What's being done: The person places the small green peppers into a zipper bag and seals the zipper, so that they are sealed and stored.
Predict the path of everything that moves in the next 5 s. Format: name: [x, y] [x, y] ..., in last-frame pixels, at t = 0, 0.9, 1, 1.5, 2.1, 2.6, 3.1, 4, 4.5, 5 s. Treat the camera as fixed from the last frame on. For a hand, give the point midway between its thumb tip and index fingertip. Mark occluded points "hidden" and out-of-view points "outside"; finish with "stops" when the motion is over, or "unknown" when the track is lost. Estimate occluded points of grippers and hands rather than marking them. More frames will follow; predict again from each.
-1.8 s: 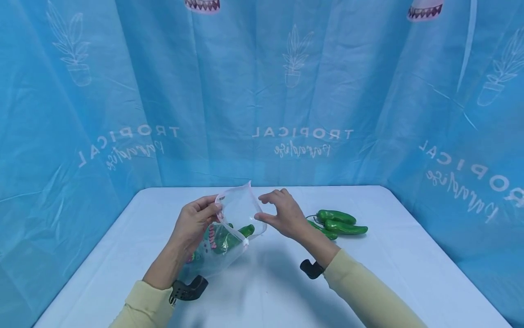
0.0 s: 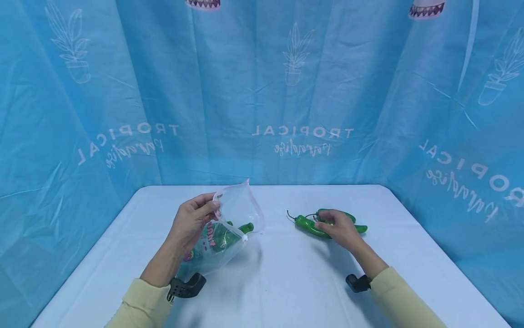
green pepper: [312, 227] [312, 227] [313, 227] [313, 227] [312, 226] [311, 221] [305, 214] [285, 214] [268, 218] [253, 219]
right hand: [312, 219] [314, 227] [314, 228] [314, 230] [315, 228] [314, 221] [309, 215] [290, 215] [273, 217] [258, 216]

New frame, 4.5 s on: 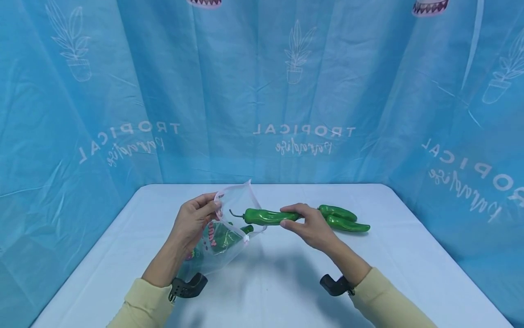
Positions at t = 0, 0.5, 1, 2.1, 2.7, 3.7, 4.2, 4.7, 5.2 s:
green pepper: [269, 218] [254, 219] [245, 219] hidden hidden hidden hidden hidden hidden
right hand: [274, 217] [259, 216] [248, 214] [238, 217] [260, 210] [298, 214] [322, 215] [335, 213] [342, 216]

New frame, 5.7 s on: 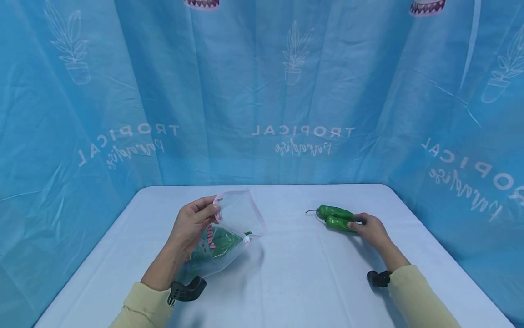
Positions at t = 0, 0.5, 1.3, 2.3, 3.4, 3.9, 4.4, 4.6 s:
green pepper: [343, 225] [346, 225] [345, 226] [330, 218] [302, 217] [289, 219] [271, 222] [262, 223]
right hand: [344, 220] [348, 225] [346, 227] [332, 218] [306, 216] [291, 218] [275, 220] [267, 220]

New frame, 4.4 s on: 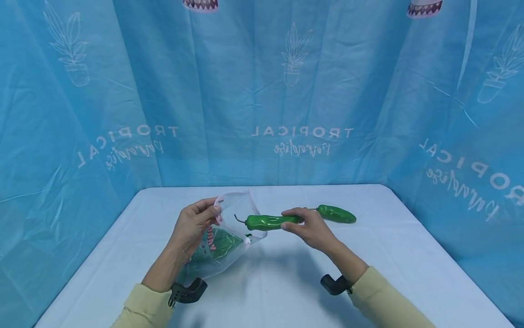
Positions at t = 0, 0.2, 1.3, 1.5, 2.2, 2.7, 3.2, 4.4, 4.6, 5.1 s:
green pepper: [270, 222] [262, 223] [244, 224] [241, 225] [231, 228] hidden hidden hidden hidden hidden
right hand: [274, 220] [267, 220] [244, 221] [240, 222] [230, 224] [234, 219] [252, 211] [306, 206] [312, 207] [326, 207]

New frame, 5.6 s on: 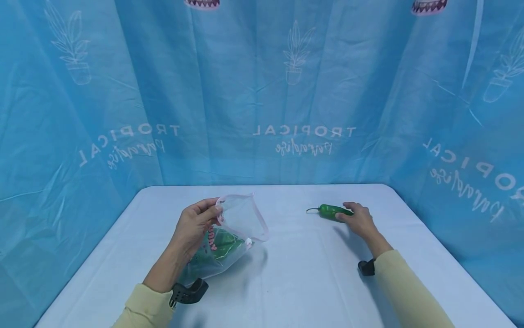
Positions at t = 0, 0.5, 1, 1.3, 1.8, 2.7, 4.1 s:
green pepper: [335, 212] [335, 212] [336, 214] [336, 215] [335, 217] [329, 221] [306, 220]
right hand: [334, 208] [338, 211] [339, 214] [338, 217] [339, 221] [333, 221] [312, 219]

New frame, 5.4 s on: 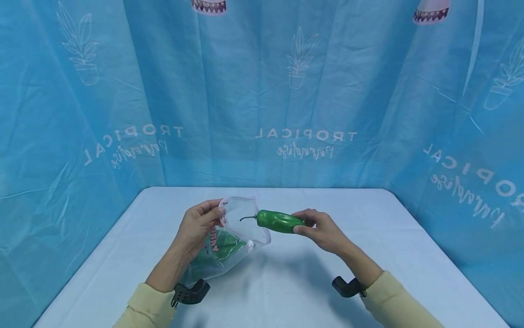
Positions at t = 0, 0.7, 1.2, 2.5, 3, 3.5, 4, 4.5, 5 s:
clear zipper bag: [224, 241] [223, 241] [224, 242] [223, 242] [222, 242] [220, 244] [211, 247] [206, 250] [204, 250]
green pepper: [281, 222] [262, 227] [253, 229] [238, 229] hidden hidden hidden hidden hidden
left hand: [220, 205] [220, 205] [221, 206] [220, 205] [220, 205] [223, 208] [226, 215] [232, 219] [238, 220]
right hand: [286, 223] [267, 226] [257, 228] [235, 223] [242, 217] [262, 218] [269, 220] [274, 224] [281, 227]

